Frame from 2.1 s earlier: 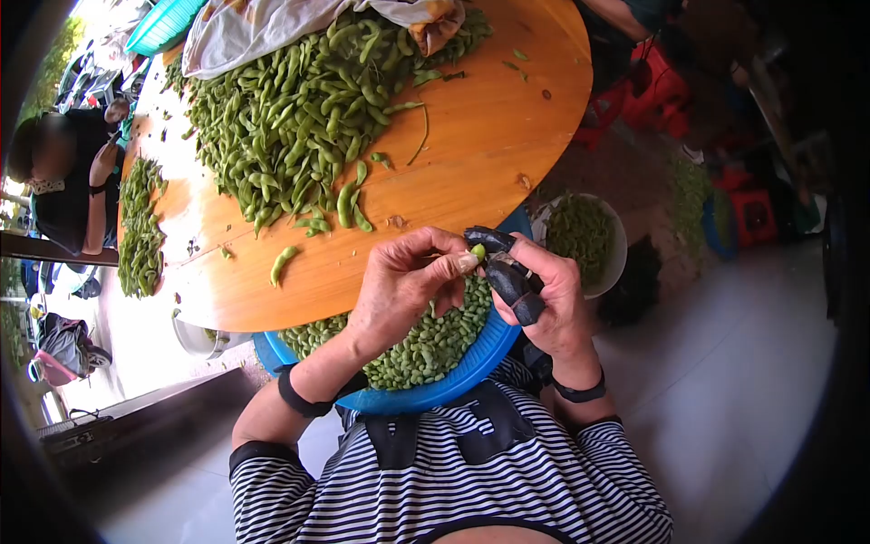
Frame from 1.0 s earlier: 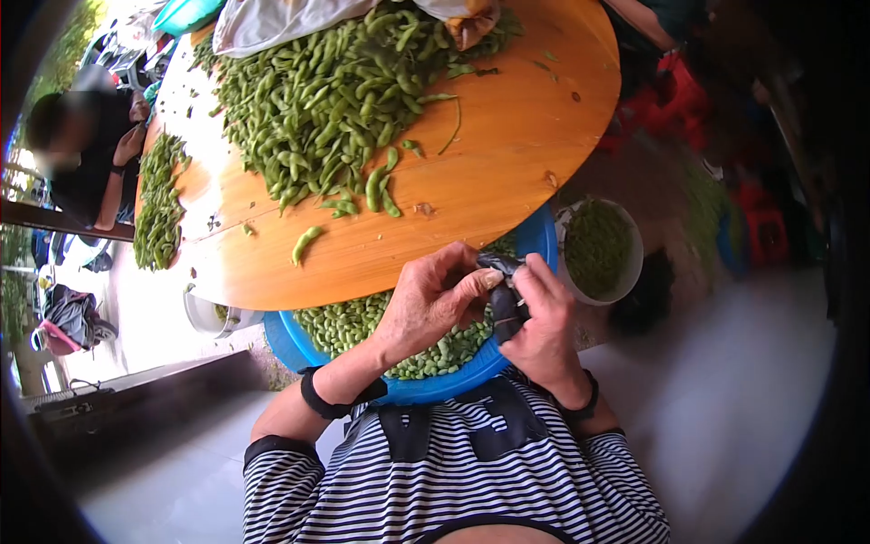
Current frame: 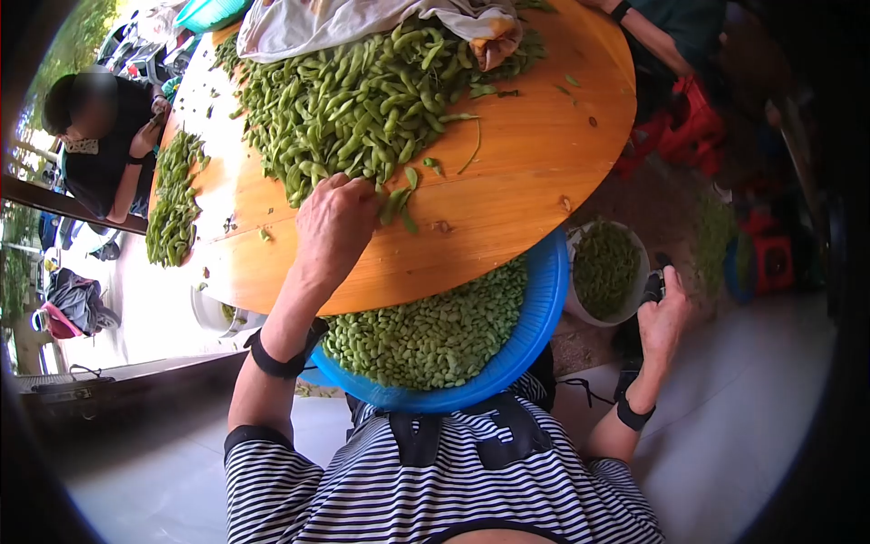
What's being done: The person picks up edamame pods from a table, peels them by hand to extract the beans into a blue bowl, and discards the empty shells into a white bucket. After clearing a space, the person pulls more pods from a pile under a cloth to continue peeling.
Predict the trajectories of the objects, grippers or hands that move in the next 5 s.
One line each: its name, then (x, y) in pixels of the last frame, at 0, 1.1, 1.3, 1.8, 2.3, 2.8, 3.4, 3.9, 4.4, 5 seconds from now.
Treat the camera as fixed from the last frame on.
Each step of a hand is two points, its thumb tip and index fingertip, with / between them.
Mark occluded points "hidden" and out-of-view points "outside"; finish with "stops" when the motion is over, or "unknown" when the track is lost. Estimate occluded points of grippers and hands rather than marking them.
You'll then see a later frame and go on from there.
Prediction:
green edamame pod: hidden (509, 280) (511, 273) (511, 300) (499, 284) (495, 294) (492, 292) (492, 302) (489, 306) hidden
left hand: (366, 202)/(368, 197) (494, 285)/(490, 283) (494, 283)/(488, 279) (492, 291)/(503, 301) (490, 290)/(489, 277) (486, 274)/(488, 312) (479, 299)/(501, 293) (479, 303)/(503, 297) (481, 305)/(508, 295) (409, 154)/(404, 141)
right hand: (658, 299)/(664, 272) (536, 305)/(525, 309) (547, 299)/(525, 310) (548, 300)/(519, 304) (513, 317)/(523, 307) (523, 321)/(524, 319) (511, 321)/(518, 309) (514, 326)/(520, 311) (512, 332)/(512, 311) (648, 276)/(651, 258)

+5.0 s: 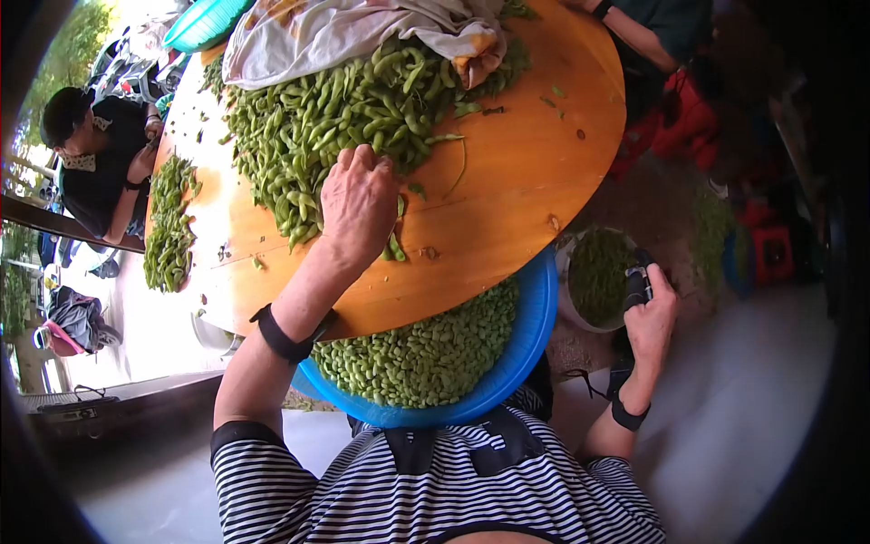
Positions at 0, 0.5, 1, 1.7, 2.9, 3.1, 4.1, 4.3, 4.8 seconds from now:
green edamame pod: hidden hidden (472, 287) (489, 312) (479, 294) (482, 297) (503, 286) (493, 285) (500, 303)
left hand: (394, 181)/(388, 168) (383, 189)/(376, 180) (463, 291)/(465, 295) (470, 303)/(471, 313) (473, 295)/(486, 304) (474, 300)/(489, 301) (484, 282)/(499, 290) (485, 292)/(498, 287) (495, 306)/(507, 300)
right hand: (639, 290)/(642, 272) (620, 283)/(622, 275) (505, 316)/(500, 299) (524, 320)/(505, 331) (505, 325)/(510, 319) (507, 326)/(514, 311) (529, 301)/(516, 299) (522, 310)/(521, 303) (529, 311)/(525, 310)

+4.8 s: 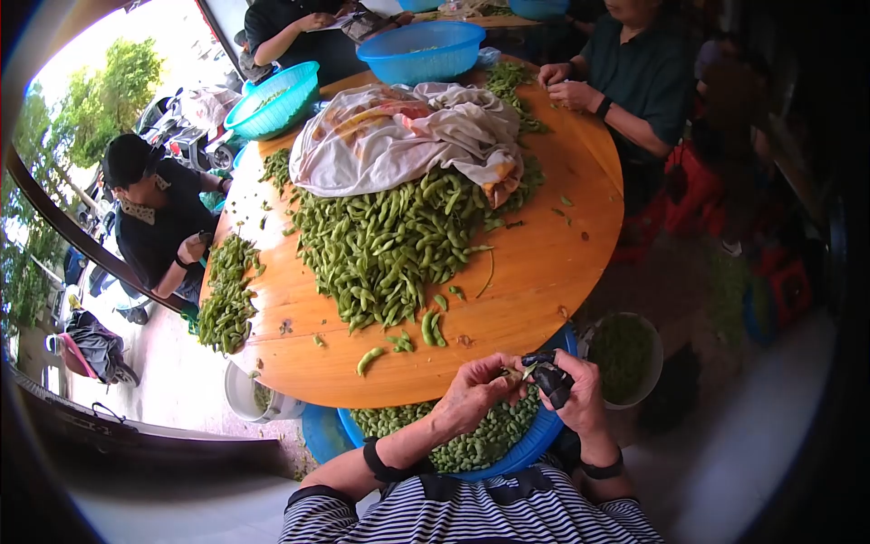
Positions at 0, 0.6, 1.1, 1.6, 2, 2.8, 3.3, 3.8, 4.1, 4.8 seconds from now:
green edamame pod: (519, 373) (524, 382) (539, 374) hidden hidden hidden hidden hidden hidden hidden
stained white cloth: (405, 137) (405, 137) (405, 137) (405, 137) (405, 137) (405, 137) (402, 138) (402, 138) (393, 133) (371, 139)
left hand: (515, 375)/(525, 371) (519, 388)/(529, 377) (520, 389)/(533, 387) (520, 350)/(532, 320) (477, 216)/(483, 185) (483, 276)/(493, 257) (432, 293)/(445, 275) (422, 296)/(429, 284) (431, 305)/(438, 290) (435, 298)/(440, 281)
right hand: (541, 376)/(539, 376) (549, 381)/(547, 388) (568, 378)/(558, 381) (660, 356)/(661, 334) (635, 350)/(640, 347) (550, 264)/(538, 250) (516, 150)/(497, 137) (487, 144)/(470, 135) (500, 155)/(482, 147) (473, 107)/(450, 107)

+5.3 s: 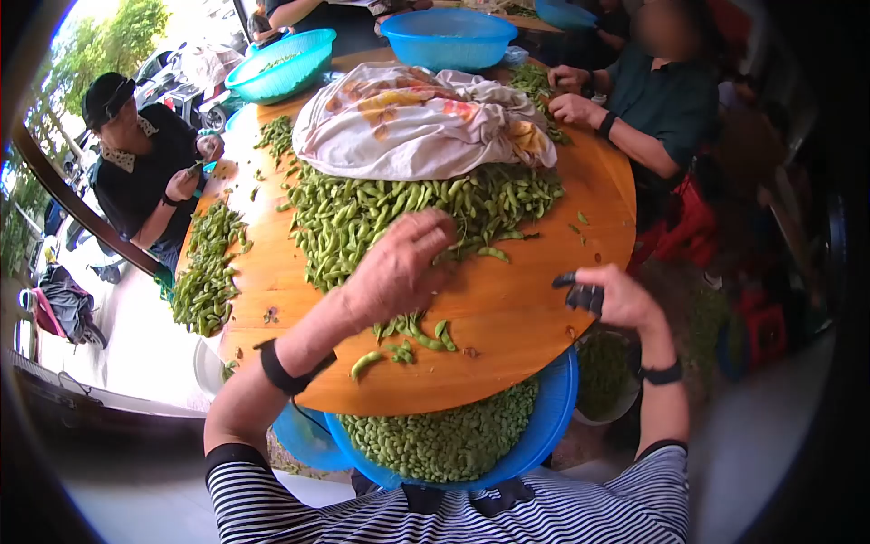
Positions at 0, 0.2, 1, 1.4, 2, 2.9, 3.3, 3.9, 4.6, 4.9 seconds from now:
bunch of edamame pods: hidden hidden hidden hidden (517, 204) (511, 238) (512, 235) (504, 251) (504, 255) (505, 262)
left hand: (441, 263)/(453, 237) (406, 128)/(397, 102) (450, 340)/(471, 309) (457, 419)/(476, 396) (480, 259)/(500, 225) (490, 280)/(520, 237) (485, 278)/(496, 207) (483, 278)/(512, 202) (485, 269)/(515, 206) (487, 280)/(518, 215)
right hand: (578, 300)/(562, 287) (559, 328)/(546, 317) (562, 335)/(549, 321) (564, 331)/(548, 320) (555, 218)/(552, 202) (553, 249)/(540, 224) (554, 220)/(546, 201) (529, 237)/(511, 219) (530, 247)/(512, 221) (536, 254)/(518, 232)

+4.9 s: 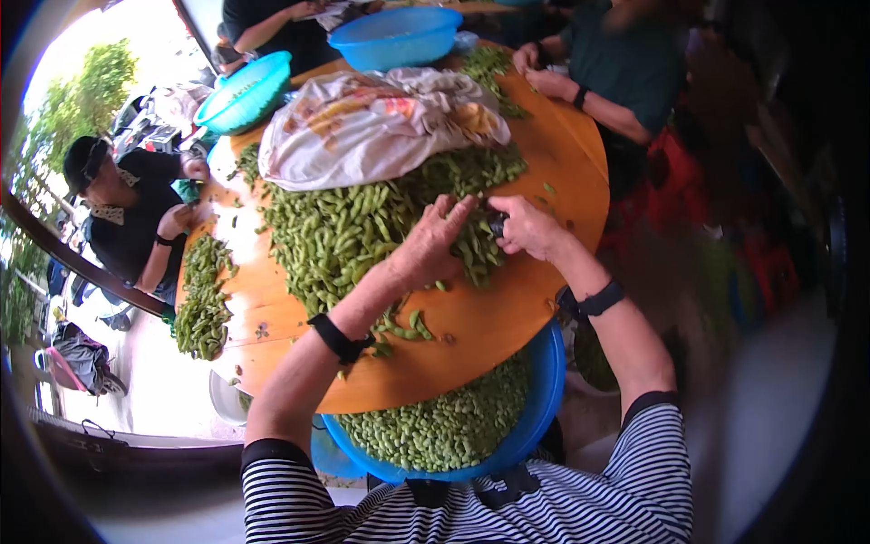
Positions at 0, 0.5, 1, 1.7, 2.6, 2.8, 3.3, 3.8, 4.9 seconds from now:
bunch of edamame pods: (472, 245) (464, 260) stops
green edamame pod: hidden hidden (540, 254) (540, 254) (514, 345) (510, 349) (512, 348) (509, 356) (505, 369)
left hand: (453, 265)/(471, 196) (447, 363)/(462, 327) (447, 408)/(455, 351) (432, 373)/(450, 360) (511, 355)/(512, 344) (509, 350)/(505, 352) (498, 355)/(502, 349) (497, 358)/(498, 358) (502, 381)/(505, 368)
right hand: (499, 232)/(479, 213) (553, 272)/(535, 254) (521, 326)/(520, 311) (570, 253)/(568, 243) (532, 356)/(525, 308) (542, 354)/(542, 314) (532, 368)/(526, 369) (527, 373)/(522, 365) (520, 397)/(521, 379)

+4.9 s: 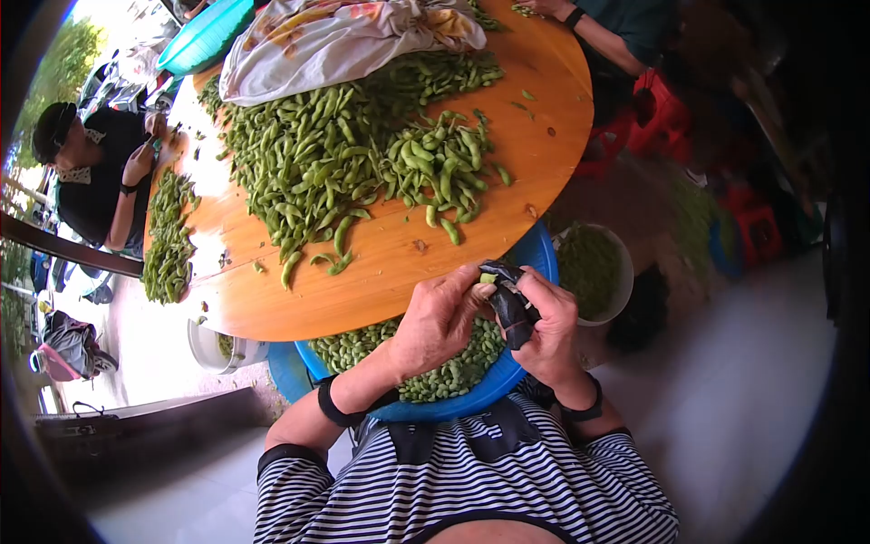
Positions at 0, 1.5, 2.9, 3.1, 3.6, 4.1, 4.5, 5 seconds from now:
green edamame pod: (487, 279) (470, 298) (475, 300) (472, 299) (473, 297) (579, 266) hidden hidden
green edamame pod: (450, 231) (450, 231) (450, 231) (450, 231) (450, 231) (450, 231) (454, 232) (485, 270)
left hand: (483, 291)/(486, 276) (457, 299)/(476, 292) (470, 304)/(472, 312) (470, 308)/(477, 316) (471, 308)/(469, 325) (453, 339)/(468, 331) (432, 235)/(453, 223) (461, 276)/(475, 269)
right hand: (506, 309)/(506, 287) (487, 307)/(491, 318) (489, 308)/(495, 286) (488, 307)/(488, 286) (504, 308)/(493, 301) (606, 284)/(588, 276) (647, 281)/(649, 263) (522, 302)/(512, 287)

